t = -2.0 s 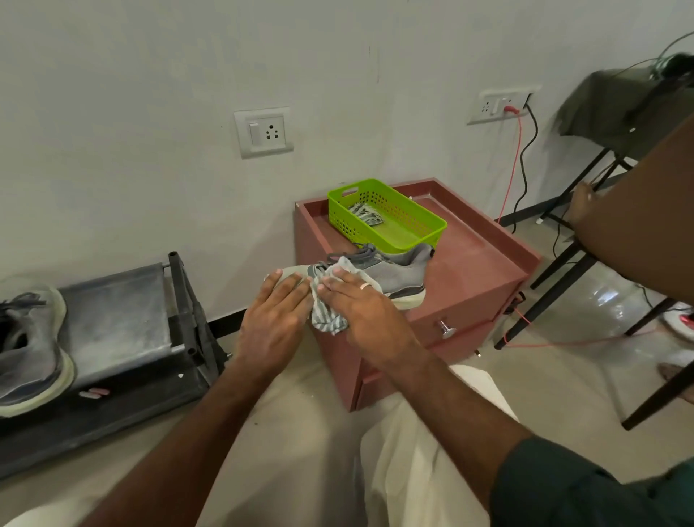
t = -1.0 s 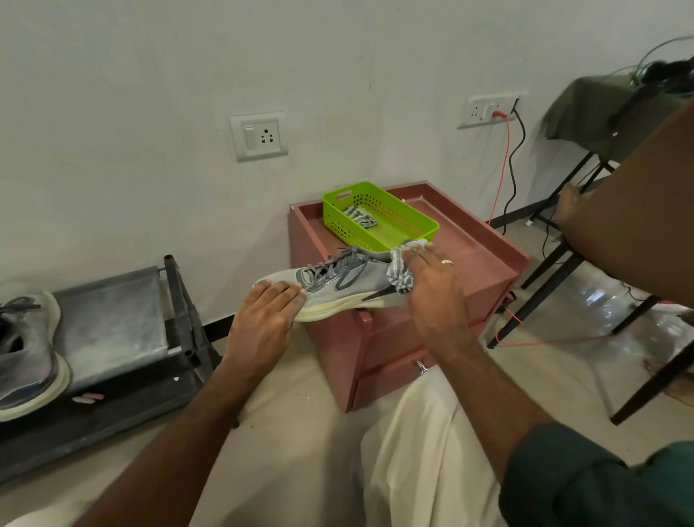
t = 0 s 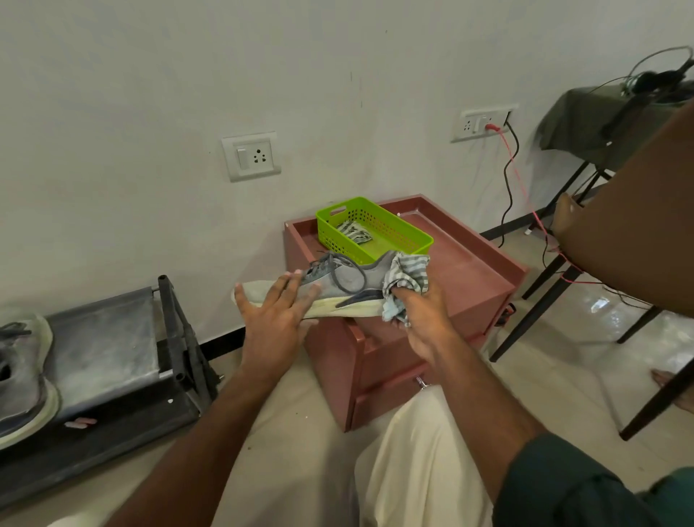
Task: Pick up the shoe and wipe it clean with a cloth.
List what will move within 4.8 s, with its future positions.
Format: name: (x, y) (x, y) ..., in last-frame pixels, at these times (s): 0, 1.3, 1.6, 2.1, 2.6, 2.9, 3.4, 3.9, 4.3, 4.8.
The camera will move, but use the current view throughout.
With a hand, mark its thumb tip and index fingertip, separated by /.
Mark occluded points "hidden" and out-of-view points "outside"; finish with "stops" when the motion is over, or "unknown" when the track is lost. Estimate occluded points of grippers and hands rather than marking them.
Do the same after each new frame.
grey sneaker: (331, 290) (272, 331) (269, 329) (272, 342) (268, 321) (245, 334) (262, 342) (263, 337) (253, 330) (234, 307)
striped cloth: (403, 283) (321, 315) (313, 314) (301, 320) (315, 329) (279, 322) (284, 318) (296, 319) (280, 334) (295, 334)
left hand: (306, 325)/(311, 288) (299, 355)/(260, 307) (286, 370)/(262, 307) (279, 373)/(276, 314) (267, 362)/(275, 319) (275, 367)/(249, 310) (270, 360)/(240, 315) (262, 359)/(232, 315) (257, 349)/(224, 315) (229, 329)/(192, 305)
right hand: (391, 294)/(393, 273) (326, 313)/(316, 307) (317, 320)/(306, 285) (310, 334)/(293, 303) (311, 329)/(300, 308) (291, 334)/(270, 303) (297, 329)/(280, 294) (310, 321)/(299, 282) (287, 344)/(270, 310) (293, 329)/(280, 310)

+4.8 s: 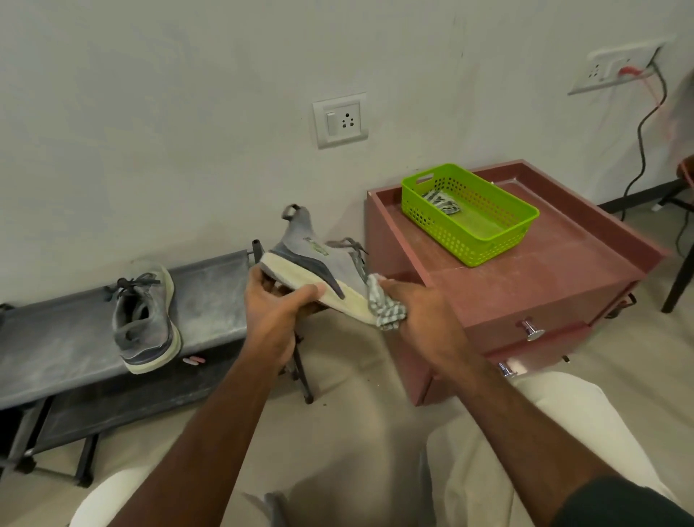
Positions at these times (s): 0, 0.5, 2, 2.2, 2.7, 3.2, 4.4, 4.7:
grey sneaker: (325, 272) (364, 254) (384, 271) (392, 270) (381, 264) (378, 261) (304, 265) (324, 256)
striped cloth: (384, 303) (472, 251) (449, 260) (387, 285) (413, 272) (438, 273) (342, 276) (370, 255)
left hand: (321, 292)/(287, 266) (338, 291)/(313, 262) (377, 313)/(350, 281) (376, 318)/(357, 284) (369, 302)/(352, 293) (372, 302)/(345, 278) (330, 301)/(294, 282) (358, 288)/(321, 278)
right hand: (382, 298)/(370, 278) (469, 259)/(463, 246) (455, 269)/(452, 243) (399, 304)/(383, 274) (422, 294)/(411, 260) (441, 285)/(437, 257) (345, 283)/(326, 253) (376, 262)/(361, 238)

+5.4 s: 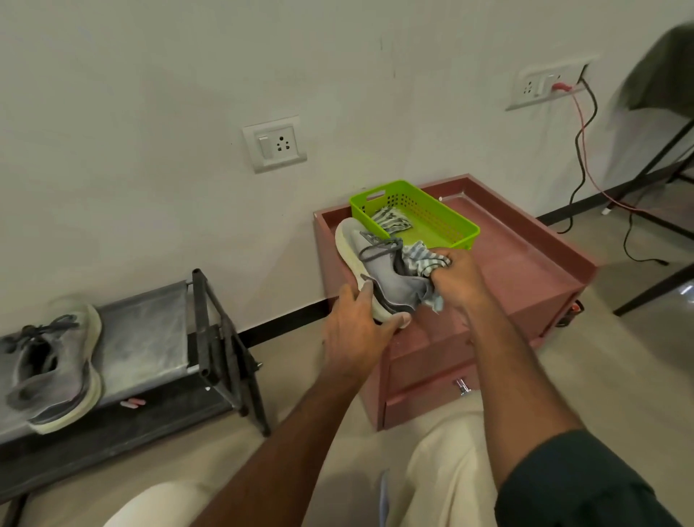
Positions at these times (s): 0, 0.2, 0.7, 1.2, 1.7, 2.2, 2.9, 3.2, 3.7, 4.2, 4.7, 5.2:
grey sneaker: (377, 268) (385, 259) (344, 253) stops
grey sneaker: (54, 365) (54, 365) (54, 365) (54, 365) (44, 360) (237, 292) (342, 321) (338, 311) (327, 314) (336, 306) (335, 305) (352, 300)
striped cloth: (425, 267) (425, 262) (403, 238) (210, 340) (198, 352) (354, 278) (450, 270) (425, 273) (347, 297) (354, 294) (355, 291) (318, 320)
left hand: (408, 312)/(368, 280) (403, 298)/(370, 280) (367, 287)/(350, 284) (123, 381)/(84, 358) (80, 388)/(39, 384) (212, 330)/(185, 338) (276, 346)/(267, 337) (275, 316)/(264, 305) (319, 329)/(298, 315) (308, 339)/(285, 310) (317, 338)/(295, 315) (320, 334)/(305, 328)
right hand: (434, 277)/(415, 271) (431, 274)/(413, 263) (396, 247)/(392, 228) (216, 343)/(202, 329) (207, 354)/(193, 346) (357, 270)/(344, 261) (445, 276)/(440, 248) (436, 303)/(423, 260) (360, 323)/(338, 283) (364, 320)/(348, 283) (369, 321)/(349, 282) (327, 335)/(314, 310)

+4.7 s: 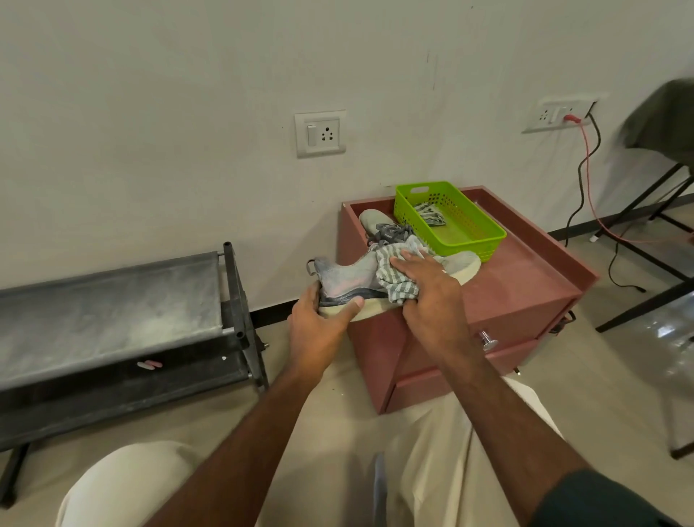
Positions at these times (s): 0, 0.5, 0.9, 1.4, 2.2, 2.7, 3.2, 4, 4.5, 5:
grey sneaker: (380, 279) (396, 275) (397, 272) (401, 273) (389, 275) (385, 279) (384, 275) (388, 274) (390, 274) (398, 277)
striped cloth: (399, 268) (366, 290) (358, 290) (360, 290) (429, 262) (417, 273) (388, 278) (416, 270) (451, 260) (459, 262)
left hand: (364, 305)/(343, 285) (365, 303)/(353, 296) (360, 297)/(350, 299) (368, 302)/(353, 294) (370, 296)/(351, 289) (375, 299)/(354, 285) (376, 305)/(353, 283) (375, 304)/(356, 283) (373, 305)/(354, 287) (378, 309)/(355, 289)
right hand: (410, 295)/(393, 260) (374, 303)/(362, 281) (369, 313)/(350, 285) (377, 304)/(364, 278) (423, 279)/(413, 254) (418, 294)/(411, 269) (387, 297)/(376, 270) (406, 286)/(399, 260) (458, 275)/(452, 245) (461, 272)/(455, 249)

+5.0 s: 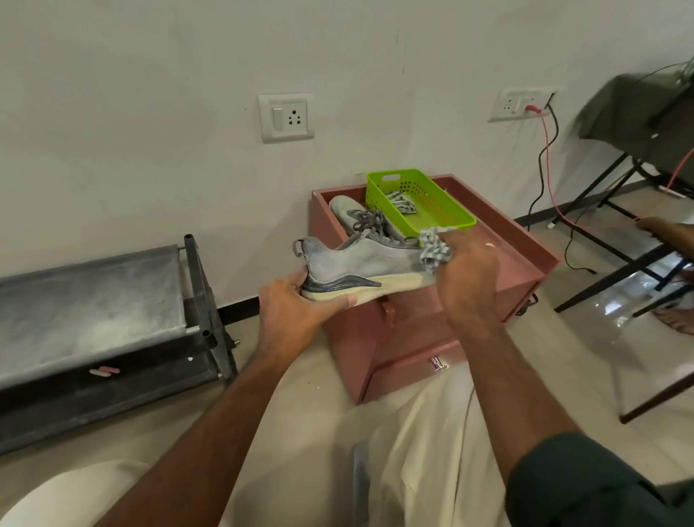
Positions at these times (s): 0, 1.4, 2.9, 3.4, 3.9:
grey sneaker: (374, 266) (360, 257) (366, 258) (363, 258) (369, 262)
striped cloth: (434, 249) (395, 260) (349, 303) (351, 282) (435, 248)
left hand: (354, 300)/(330, 280) (343, 274)/(324, 280) (331, 275)/(332, 286) (329, 274)/(325, 286) (346, 279)/(326, 279)
right hand: (436, 259)/(430, 236) (390, 279)/(390, 253) (358, 313)/(342, 292) (354, 299)/(349, 269) (436, 265)/(434, 232)

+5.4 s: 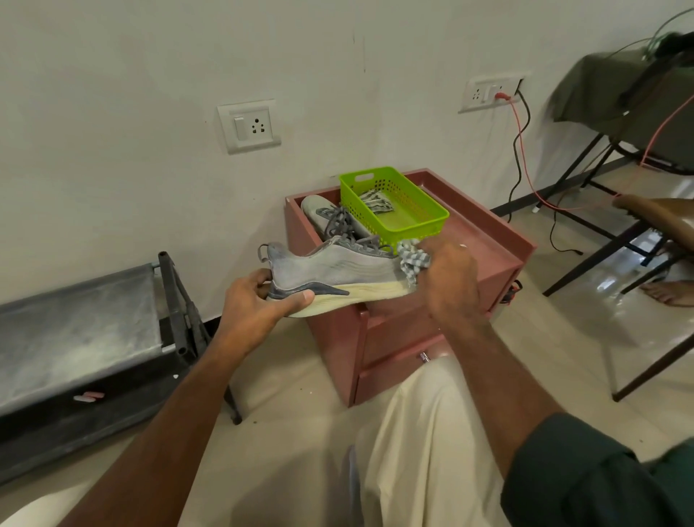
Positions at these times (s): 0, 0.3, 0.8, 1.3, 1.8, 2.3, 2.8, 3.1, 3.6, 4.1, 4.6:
grey sneaker: (343, 275) (332, 273) (324, 280) (319, 273) (322, 263) (343, 244) (338, 247) (337, 252) (334, 245) (335, 251) (339, 248)
striped cloth: (411, 261) (335, 276) (346, 276) (383, 275) (377, 280) (379, 281) (385, 278) (414, 285) (362, 281) (364, 261) (380, 270)
left hand: (312, 295)/(296, 277) (306, 292)/(292, 278) (298, 307)/(283, 280) (288, 294)/(266, 259) (316, 303)/(258, 248) (403, 337)/(342, 268) (403, 309)/(329, 271) (382, 313)/(327, 269) (369, 306)/(327, 268) (369, 314)/(318, 271) (364, 313)/(320, 271)
right hand: (418, 263)/(410, 248) (338, 287)/(335, 268) (365, 282)/(357, 263) (388, 294)/(377, 269) (375, 318)/(374, 263) (374, 272)/(374, 270) (399, 258)/(387, 268) (415, 264)/(414, 277) (342, 308)/(351, 274) (378, 282)/(358, 256) (368, 278)/(356, 259)

